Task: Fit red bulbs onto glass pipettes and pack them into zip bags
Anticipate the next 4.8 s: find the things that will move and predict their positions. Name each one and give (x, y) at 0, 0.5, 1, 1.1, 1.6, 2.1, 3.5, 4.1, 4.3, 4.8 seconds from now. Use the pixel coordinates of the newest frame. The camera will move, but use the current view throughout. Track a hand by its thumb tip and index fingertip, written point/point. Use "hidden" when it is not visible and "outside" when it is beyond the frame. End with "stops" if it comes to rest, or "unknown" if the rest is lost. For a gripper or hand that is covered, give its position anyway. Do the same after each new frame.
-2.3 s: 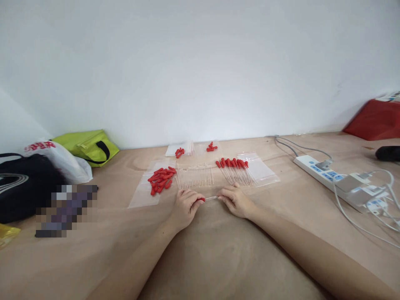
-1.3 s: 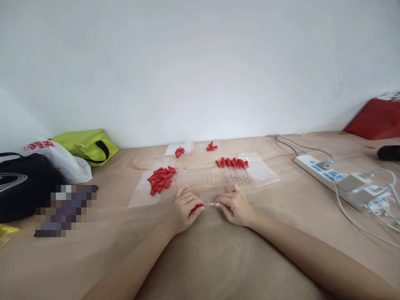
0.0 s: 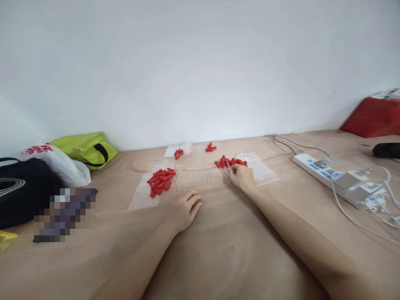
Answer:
red rubber bulb: hidden hidden hidden hidden (201, 199) (201, 200) (201, 205) (215, 163) (214, 163) (210, 165)
glass pipette: hidden hidden hidden hidden (218, 194) (215, 199) (211, 204) (219, 172) (218, 173) (215, 176)
left hand: (200, 203)/(203, 199) (201, 204)/(205, 200) (169, 186)/(165, 186) (168, 186)/(165, 186) (199, 200)/(203, 195) (202, 202)/(205, 202) (205, 205)/(206, 205) (176, 186)/(172, 183) (167, 184)/(164, 182) (163, 184)/(159, 183)
right hand: (231, 170)/(230, 172) (216, 171)/(219, 173) (215, 173)/(215, 176) (214, 172)/(216, 173) (223, 199)/(215, 194) (220, 200)/(214, 200) (213, 204)/(210, 206) (220, 172)/(220, 171) (216, 171)/(216, 171) (175, 192)/(181, 189)

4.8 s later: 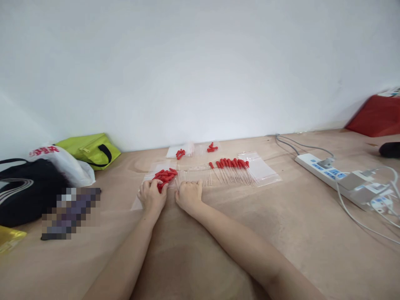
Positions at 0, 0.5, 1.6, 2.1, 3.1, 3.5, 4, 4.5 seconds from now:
red rubber bulb: (160, 187) (193, 195) (201, 202) (202, 204) (202, 204) (212, 168) (215, 164) hidden
glass pipette: (177, 187) (212, 197) (214, 202) (213, 203) (210, 203) (219, 176) hidden hidden
red rubber bulb: hidden (177, 184) (177, 184) (177, 184) (177, 184) (177, 184) (177, 184) (196, 195)
left hand: (165, 183)/(161, 183) (194, 194)/(191, 195) (203, 200)/(205, 203) (205, 203)/(205, 207) (205, 203)/(205, 204) (186, 189)/(182, 184) (178, 186)/(174, 185) (195, 196)/(193, 196)
right hand: (177, 191)/(182, 189) (218, 198)/(220, 198) (214, 202)/(218, 202) (214, 202)/(218, 204) (210, 202)/(210, 206) (219, 178)/(218, 178) (217, 169)/(218, 170) (214, 174)/(214, 175)

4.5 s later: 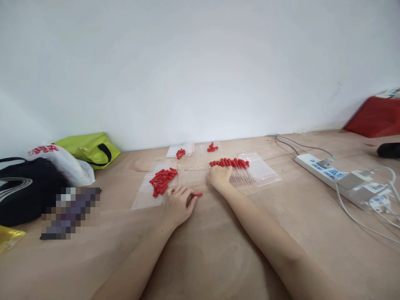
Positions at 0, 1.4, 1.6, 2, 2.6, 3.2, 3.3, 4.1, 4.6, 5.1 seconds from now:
red rubber bulb: (197, 195) (204, 198) (204, 200) (203, 203) (203, 199) (217, 163) (221, 167) hidden hidden hidden
glass pipette: hidden (217, 197) (216, 198) (215, 200) (211, 199) (222, 173) hidden hidden hidden hidden
pile of red rubber bulbs: (162, 180) (162, 180) (162, 180) (162, 180) (162, 180) (162, 180) (162, 180) (167, 178) (178, 176) (174, 178)
clear zip bag: (147, 194) (147, 194) (147, 194) (147, 194) (147, 194) (147, 194) (147, 194) (142, 189) (158, 191) (163, 188)
left hand: (196, 196)/(194, 195) (205, 198)/(207, 200) (206, 199)/(207, 202) (207, 202)/(207, 205) (205, 201)/(205, 203) (198, 197)/(198, 198) (198, 197)/(198, 198) (167, 172)/(166, 168) (179, 172)/(177, 170) (193, 164)/(196, 165)
right hand: (214, 174)/(214, 175) (221, 197)/(213, 196) (221, 198)/(213, 198) (219, 200)/(215, 202) (213, 201)/(210, 203) (223, 169)/(223, 168) (221, 168)/(222, 168) (210, 171)/(212, 174) (216, 174)/(219, 176) (222, 175)/(225, 176)

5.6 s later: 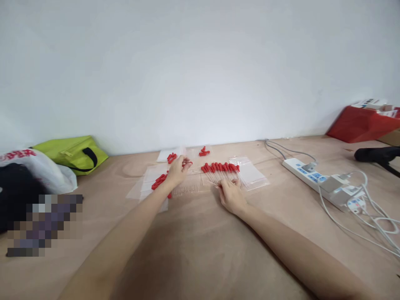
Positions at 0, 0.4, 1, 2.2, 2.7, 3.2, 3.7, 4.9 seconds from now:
red rubber bulb: (186, 163) (188, 204) (189, 203) (190, 213) (192, 202) (216, 169) hidden hidden
glass pipette: (219, 186) (206, 196) (205, 201) (204, 209) (204, 202) hidden hidden hidden
red rubber bulb: hidden hidden hidden hidden hidden hidden (169, 196) (193, 204)
left hand: (189, 166)/(190, 163) (189, 205)/(189, 204) (191, 205)/(194, 200) (197, 212)/(197, 215) (192, 206)/(192, 197) (192, 208)/(192, 208) (176, 196)/(170, 199) (194, 207)/(195, 206)
right hand: (220, 186)/(219, 189) (213, 197)/(207, 197) (209, 201)/(206, 203) (206, 208)/(204, 212) (206, 201)/(208, 203) (214, 171)/(216, 171) (205, 175)/(207, 178) (216, 203)/(212, 204)

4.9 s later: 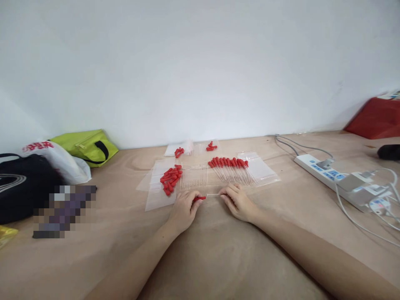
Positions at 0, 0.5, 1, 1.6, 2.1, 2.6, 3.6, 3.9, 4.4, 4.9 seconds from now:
red rubber bulb: (201, 197) (200, 197) (200, 201) (199, 204) (198, 208) (200, 202) (224, 164) hidden hidden hidden
glass pipette: (216, 195) (216, 198) (215, 201) (214, 202) (212, 206) (209, 202) hidden hidden hidden hidden
red rubber bulb: hidden hidden hidden hidden hidden hidden hidden hidden (165, 191) (192, 196)
left hand: (201, 200)/(202, 200) (200, 199)/(204, 200) (203, 202)/(204, 204) (204, 205)/(203, 207) (204, 207)/(204, 209) (202, 203)/(203, 204) (198, 203)/(199, 203) (179, 189)/(176, 192) (169, 192)/(165, 192) (190, 199)/(196, 197)
right hand: (224, 197)/(220, 198) (223, 198)/(219, 200) (221, 200)/(217, 202) (219, 202)/(216, 204) (216, 205)/(216, 210) (211, 204)/(214, 207) (224, 170)/(225, 172) (208, 174)/(211, 170) (211, 174)/(213, 171) (217, 178)/(213, 175)

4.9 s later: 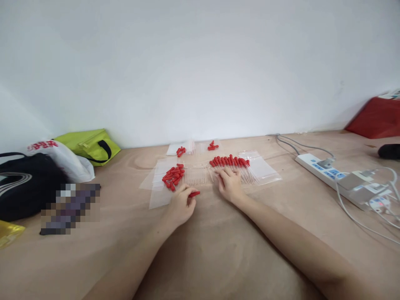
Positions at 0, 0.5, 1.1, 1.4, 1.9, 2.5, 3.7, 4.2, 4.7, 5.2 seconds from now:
red rubber bulb: (194, 194) (201, 198) (203, 201) (204, 202) (202, 205) (202, 206) (217, 161) hidden hidden hidden
glass pipette: (218, 175) (215, 194) (215, 198) (215, 199) (214, 203) (212, 205) hidden hidden hidden hidden
red rubber bulb: hidden hidden hidden hidden hidden hidden hidden (171, 185) (180, 183) (202, 199)
glass pipette: hidden hidden hidden hidden hidden hidden hidden hidden (217, 173) (219, 187)
left hand: (192, 197)/(198, 195) (204, 200)/(205, 199) (204, 201)/(209, 202) (205, 202)/(208, 203) (207, 205)/(207, 206) (207, 206)/(207, 207) (199, 197)/(200, 196) (177, 185)/(173, 187) (179, 188)/(180, 185) (204, 199)/(206, 197)
right hand: (219, 177)/(215, 174) (220, 197)/(214, 196) (219, 198)/(213, 198) (218, 199)/(214, 200) (217, 201)/(215, 205) (214, 203)/(213, 209) (216, 168)/(220, 168) (210, 172)/(214, 174) (217, 175)/(218, 177) (228, 192)/(221, 191)

